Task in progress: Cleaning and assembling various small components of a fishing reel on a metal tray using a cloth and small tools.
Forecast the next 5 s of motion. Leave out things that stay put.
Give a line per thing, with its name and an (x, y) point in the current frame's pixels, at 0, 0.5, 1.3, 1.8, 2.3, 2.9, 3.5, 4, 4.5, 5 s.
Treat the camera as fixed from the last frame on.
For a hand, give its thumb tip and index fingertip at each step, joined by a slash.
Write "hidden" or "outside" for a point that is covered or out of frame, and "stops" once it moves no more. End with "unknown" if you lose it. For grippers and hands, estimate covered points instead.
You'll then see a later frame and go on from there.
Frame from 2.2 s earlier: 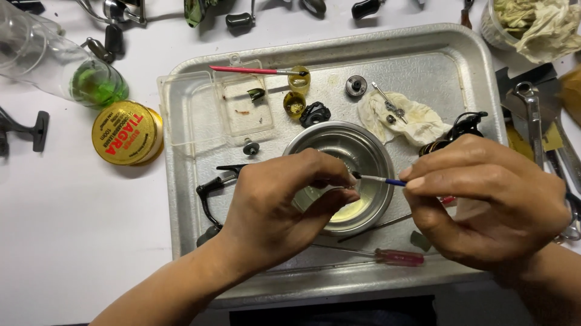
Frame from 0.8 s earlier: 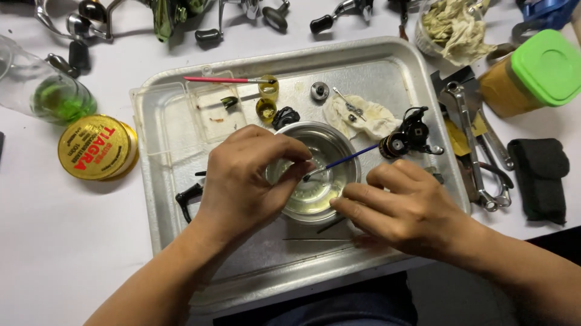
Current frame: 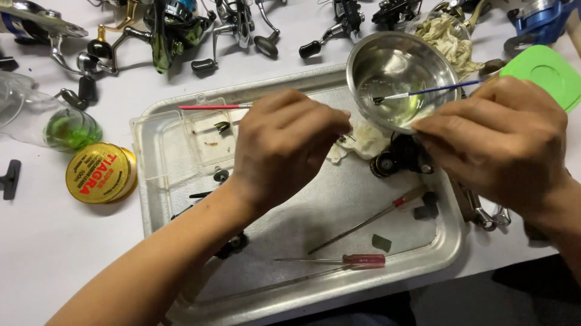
blue-handled paintbrush: (427, 91) (407, 76) (401, 83) stops
steel bowl: (402, 81) (388, 81) (386, 87) stops
white tissue cloth: (360, 141) (360, 141) (360, 141) (360, 141) (322, 160) (309, 164) hidden hidden (308, 150) (305, 206)
round metal reel knob: (309, 112) (309, 112) (309, 112) (309, 112) (309, 112) (289, 104) (260, 92) (261, 96) (251, 111) hidden
thin steel reel shaft: (339, 122) (339, 122) (339, 122) (339, 122) (321, 141) (315, 135) hidden hidden (321, 129) (312, 185)
small brass pinion gear: hidden hidden hidden hidden (321, 175) hidden hidden hidden (308, 171) (311, 195)
small ball bearing: (339, 135) (339, 135) (339, 135) (339, 135) (324, 156) hidden hidden hidden hidden hidden
left hand: (351, 125)/(347, 128) (338, 150)/(338, 165) (335, 156)/(332, 160) (331, 168)/(330, 165) (306, 138)/(310, 142) (298, 104)/(301, 114) (258, 102)/(248, 90) (256, 109)/(247, 93) (241, 118)/(236, 110) (266, 143)/(276, 140)
right hand: (407, 129)/(418, 122) (404, 106)/(409, 106) (410, 120)/(407, 111) (432, 119)/(409, 110) (345, 172)/(339, 157) (315, 180)/(303, 152) (315, 137)/(286, 107) (303, 132)/(302, 134) (330, 167)/(302, 136) (335, 231)/(295, 199)

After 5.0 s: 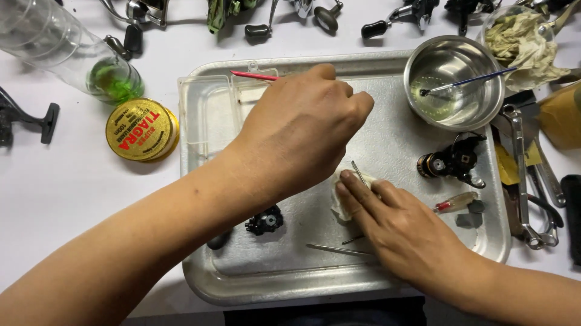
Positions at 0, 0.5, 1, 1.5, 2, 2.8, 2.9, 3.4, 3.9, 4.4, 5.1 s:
white tissue cloth: (348, 194) (376, 201) (370, 199) (372, 196) (362, 196) (365, 198) (367, 196) (351, 191) (367, 199) (356, 193) (350, 204)
thin steel reel shaft: (360, 174) (371, 186) (371, 186) (374, 180) (375, 162) stops
small brass pinion gear: (356, 184) (359, 213) (359, 213) (359, 213) (359, 213) (359, 213) (359, 213) (365, 201) (371, 189) (389, 168) (367, 188)
small ball bearing: hidden (367, 198) (367, 198) (367, 198) (361, 212) (352, 234) stops
left hand: (325, 122)/(337, 121) (355, 125)/(357, 129) (362, 114)/(363, 125) (352, 190)/(343, 191) (343, 209)/(335, 214) (352, 194)/(341, 188) (356, 212)/(341, 192) (334, 197)/(351, 180) (354, 203)/(359, 172) (329, 176)/(336, 166) (348, 189)/(363, 181)
right hand: (375, 224)/(340, 186) (429, 205)/(411, 187) (404, 211)/(402, 203) (381, 205)/(382, 194) (369, 185)/(370, 182) (379, 191)/(385, 185) (381, 206)/(391, 199) (351, 215)/(366, 208) (379, 194)/(377, 193) (400, 177)/(390, 164) (367, 194)/(390, 194)

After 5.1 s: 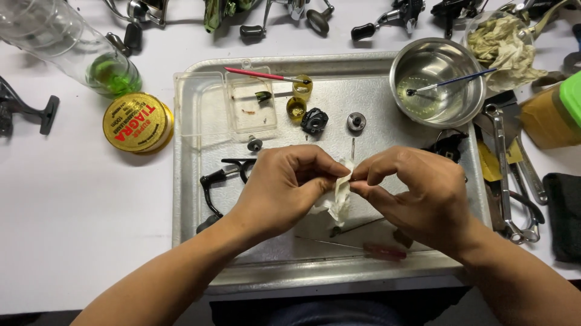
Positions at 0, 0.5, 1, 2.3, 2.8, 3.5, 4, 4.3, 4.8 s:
white tissue cloth: (336, 197) (332, 206) (335, 192) (339, 186) (339, 187) (331, 186) (332, 195) (335, 196) (336, 200)
small brass pinion gear: (351, 181) (350, 179) (348, 174) (346, 171) (346, 173) (341, 170) (346, 174) (349, 176) (355, 168)
crumpled stained tissue: (514, 62) (514, 62) (514, 62) (509, 31) (487, 37) (496, 31) stops
left hand: (334, 183)/(348, 175) (337, 177)/(341, 177) (338, 178)/(343, 172) (329, 177)/(335, 169) (329, 179)/(334, 171) (331, 175)/(325, 173) (332, 175)/(331, 175) (336, 180)/(339, 177) (336, 185)/(335, 182)
right hand: (350, 186)/(372, 187) (350, 186)/(353, 174) (344, 182)/(349, 172) (527, 33)/(523, 25) (497, 50)/(494, 34) (565, 7)/(551, 1) (344, 181)/(345, 172) (345, 184)/(352, 175) (344, 183)/(347, 181)

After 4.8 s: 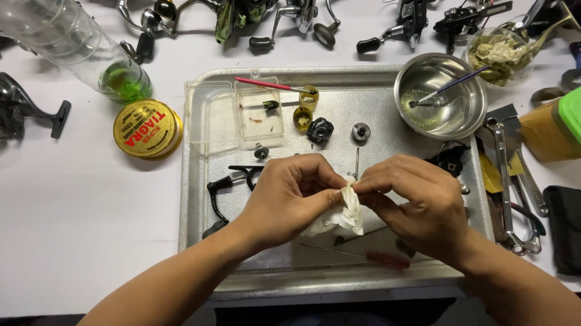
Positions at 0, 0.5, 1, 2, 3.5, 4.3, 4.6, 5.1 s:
white tissue cloth: (345, 209) (340, 201) (338, 191) (345, 195) (337, 206) (338, 191) (319, 173) (312, 160)
small brass pinion gear: (364, 179) (370, 172) (356, 185) hidden hidden hidden (357, 170) (337, 191)
left hand: (345, 194)/(345, 192) (341, 186)/(349, 180) (344, 181)/(350, 163) (347, 188)/(345, 179) (348, 191)/(328, 180) (343, 191)/(328, 167) (328, 173)/(311, 148) (303, 143)/(294, 136)
right hand: (353, 192)/(356, 191) (379, 176)/(380, 169) (359, 201)/(370, 170) (362, 191)/(367, 186) (353, 205)/(353, 181) (356, 194)/(364, 185) (364, 172)/(370, 170) (343, 193)/(343, 183)

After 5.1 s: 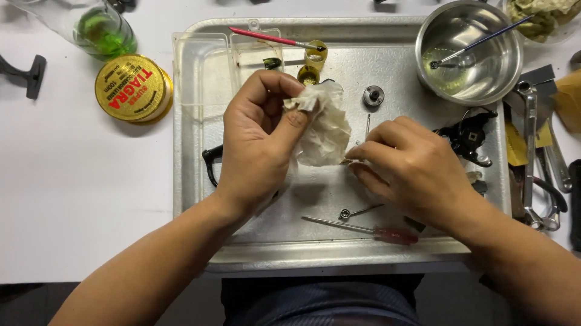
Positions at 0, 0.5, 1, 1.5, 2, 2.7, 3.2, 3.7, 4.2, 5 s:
white tissue cloth: (321, 125) (322, 131) (352, 163) (354, 166) (368, 155) (375, 163) (413, 160) (419, 158) (379, 206) (402, 166)
left hand: (312, 105)/(302, 96) (320, 100)/(312, 93) (354, 145)/(354, 144) (355, 153)/(349, 140) (355, 149)/(355, 118) (369, 175)/(371, 160) (366, 196)/(396, 169) (394, 232)/(405, 218) (375, 259)/(379, 252) (381, 272)/(371, 262)
right hand: (353, 164)/(354, 153) (340, 209)/(342, 207) (364, 163)/(364, 154) (368, 161)/(377, 150) (393, 149)/(402, 131) (367, 189)/(382, 177) (417, 128)/(420, 114) (421, 128)/(422, 128) (374, 186)/(359, 199) (398, 167)/(384, 146)

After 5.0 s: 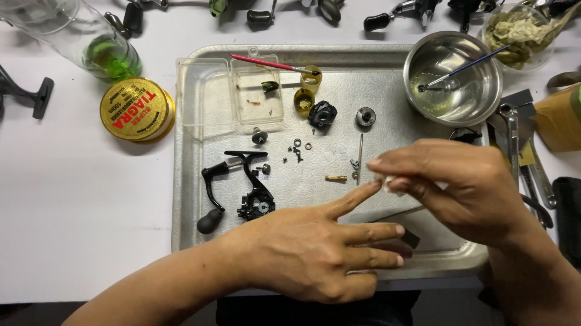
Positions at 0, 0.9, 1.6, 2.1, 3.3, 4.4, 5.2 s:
white tissue cloth: (390, 185) (361, 184) (352, 182) (362, 190) (361, 180) (360, 161) (354, 163)
left hand: (373, 288)/(364, 278) (376, 208)/(376, 165) (359, 176)/(343, 181) (362, 179)/(345, 182) (367, 192)/(347, 180) (347, 167)/(340, 177) (343, 162)/(334, 166)
right hand: (387, 186)/(373, 166) (374, 183)/(367, 180) (356, 202)/(376, 201) (389, 186)/(388, 159) (376, 180)/(390, 166) (353, 199)/(364, 161) (360, 182)/(365, 169)

